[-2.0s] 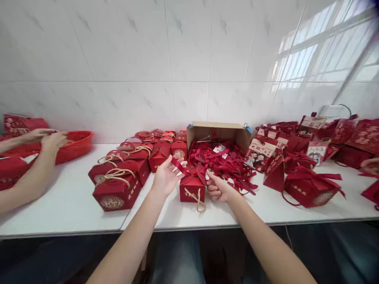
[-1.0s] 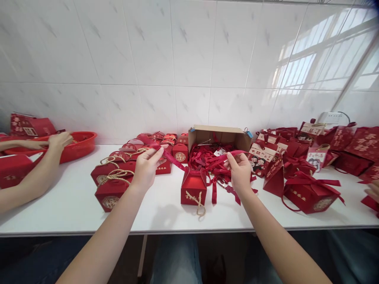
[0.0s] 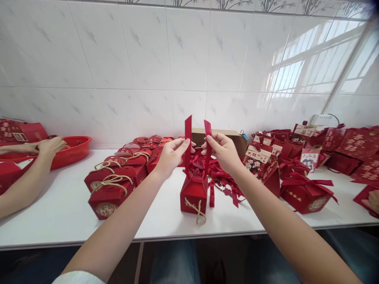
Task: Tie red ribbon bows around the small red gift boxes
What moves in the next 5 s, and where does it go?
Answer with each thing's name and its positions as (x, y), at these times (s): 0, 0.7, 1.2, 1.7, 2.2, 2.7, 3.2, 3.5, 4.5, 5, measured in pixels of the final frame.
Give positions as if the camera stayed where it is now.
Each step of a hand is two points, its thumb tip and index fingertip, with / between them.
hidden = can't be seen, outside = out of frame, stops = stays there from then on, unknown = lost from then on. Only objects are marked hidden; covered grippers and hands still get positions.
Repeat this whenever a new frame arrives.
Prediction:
red satin ribbon: (196, 174) (196, 161) (198, 160) (198, 164) (197, 178) (197, 176) (196, 175) (195, 174) (197, 141) (195, 160)
left hand: (191, 139)/(196, 143) (196, 153)/(198, 160) (200, 162)/(200, 165) (197, 171)/(197, 162) (186, 186)/(184, 190) (153, 172)/(161, 165) (165, 152)/(164, 155) (168, 149)/(167, 151) (198, 143)/(199, 146) (196, 154)/(192, 161)
right hand: (207, 136)/(206, 139) (204, 155)/(196, 159) (205, 153)/(199, 153) (203, 164)/(202, 159) (228, 150)/(219, 156) (232, 158)/(233, 154) (234, 157)/(233, 151) (231, 158)/(230, 156) (200, 141)/(196, 142) (203, 157)/(193, 160)

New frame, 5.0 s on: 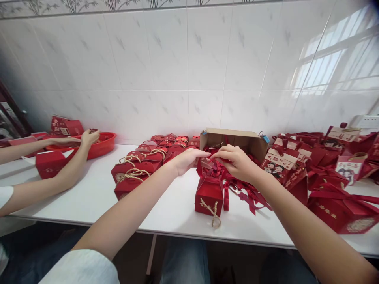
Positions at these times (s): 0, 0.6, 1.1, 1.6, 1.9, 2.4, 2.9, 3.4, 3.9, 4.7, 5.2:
small red gift box with gold rope handle: (210, 198) (209, 198) (210, 200) (210, 199) (211, 197) (213, 199) (213, 200) (213, 201) (214, 203) stops
red satin ribbon: (210, 160) (212, 165) (214, 163) (213, 164) (213, 161) (213, 186) (211, 188) (211, 189) (217, 180) (209, 183) (214, 177)
left hand: (212, 155)/(207, 161) (207, 173)/(209, 161) (212, 164)/(210, 165) (209, 165)/(210, 166) (187, 166)/(190, 162) (170, 192)/(161, 192) (208, 187)/(198, 184) (200, 185)/(192, 194) (216, 186)/(216, 178) (205, 186)/(197, 189) (220, 168)/(222, 170)
right hand: (218, 158)/(208, 161) (230, 162)/(218, 157) (223, 157)/(219, 154) (224, 158)/(219, 157) (249, 156)/(245, 156) (266, 191)/(265, 185) (218, 185)/(224, 185) (224, 188)/(229, 196) (225, 183)/(219, 178) (215, 182)/(211, 184) (211, 186)/(211, 192)

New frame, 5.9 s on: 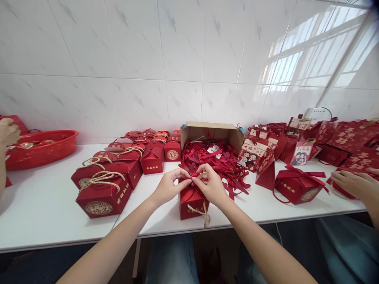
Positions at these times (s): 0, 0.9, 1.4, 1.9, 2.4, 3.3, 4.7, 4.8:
red satin ribbon: (192, 179) (193, 180) (197, 187) (194, 186) (190, 190) (190, 190) (196, 187) (196, 187)
left hand: (191, 180)/(190, 179) (191, 178)/(190, 178) (193, 185)/(194, 185) (191, 186)/(192, 185) (188, 187)/(192, 189) (195, 183)/(190, 191) (196, 188)/(191, 189) (196, 184)/(188, 189)
right hand: (193, 178)/(198, 174) (193, 179)/(191, 186) (199, 178)/(194, 187) (202, 181)/(201, 182) (200, 188)/(188, 190) (202, 191)/(186, 197) (202, 181)/(208, 180) (202, 181)/(207, 180)

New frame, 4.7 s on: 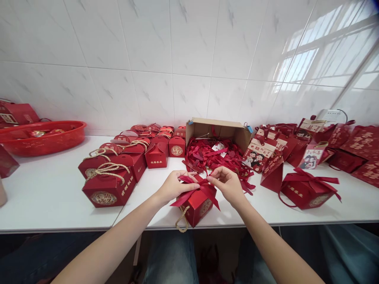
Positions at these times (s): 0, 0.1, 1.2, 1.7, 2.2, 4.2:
small red gift box with gold rope handle: (195, 205) (196, 205) (200, 211) (205, 202) (291, 196) (322, 178)
red satin ribbon: (200, 185) (201, 185) (202, 192) (205, 188) (296, 181) (326, 166)
small red gift box with gold rope handle: (108, 188) (108, 188) (108, 188) (108, 188) (108, 188) (172, 192)
left hand: (200, 185)/(195, 185) (201, 181)/(193, 186) (186, 187)/(191, 175) (181, 189)/(183, 189) (188, 196)/(186, 195) (166, 204)/(159, 187)
right hand: (207, 178)/(212, 177) (207, 179)/(212, 178) (236, 196)/(230, 176) (202, 222)/(233, 188) (282, 205)/(326, 198) (304, 191)/(318, 193)

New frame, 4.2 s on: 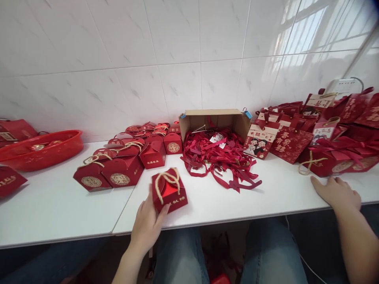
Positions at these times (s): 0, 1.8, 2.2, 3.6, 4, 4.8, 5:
small red gift box with gold rope handle: (169, 192) (191, 173) (191, 174) (199, 195) (197, 194) (194, 199) (193, 198)
red satin ribbon: hidden hidden hidden (222, 196) (222, 192) (207, 176) (206, 176)
left hand: (163, 205)/(156, 189) (164, 167)/(159, 163) (188, 164)/(187, 164) (192, 182)/(200, 175) (197, 179)/(202, 173) (201, 172)/(201, 178) (201, 174)/(200, 178)

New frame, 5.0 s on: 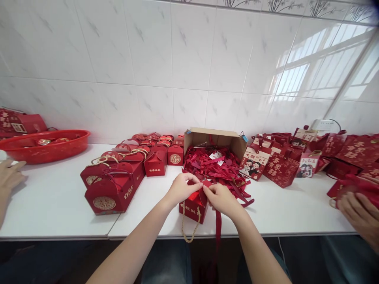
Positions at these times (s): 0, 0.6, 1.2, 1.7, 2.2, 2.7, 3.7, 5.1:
red satin ribbon: (207, 186) (206, 175) (208, 187) (198, 189) (197, 188) (201, 190) (199, 188) (199, 186)
left hand: (203, 183)/(201, 187) (202, 162)/(201, 167) (181, 180)/(181, 177) (181, 184)/(177, 179) (181, 179)/(180, 185) (179, 178)/(179, 183) (187, 181)/(178, 186) (187, 184)/(177, 181)
right hand: (202, 186)/(209, 201) (204, 172)/(200, 174) (207, 171)/(203, 179) (188, 182)/(189, 184) (188, 183)/(189, 183) (214, 204)/(214, 208) (212, 184)/(219, 202) (215, 181)/(219, 190)

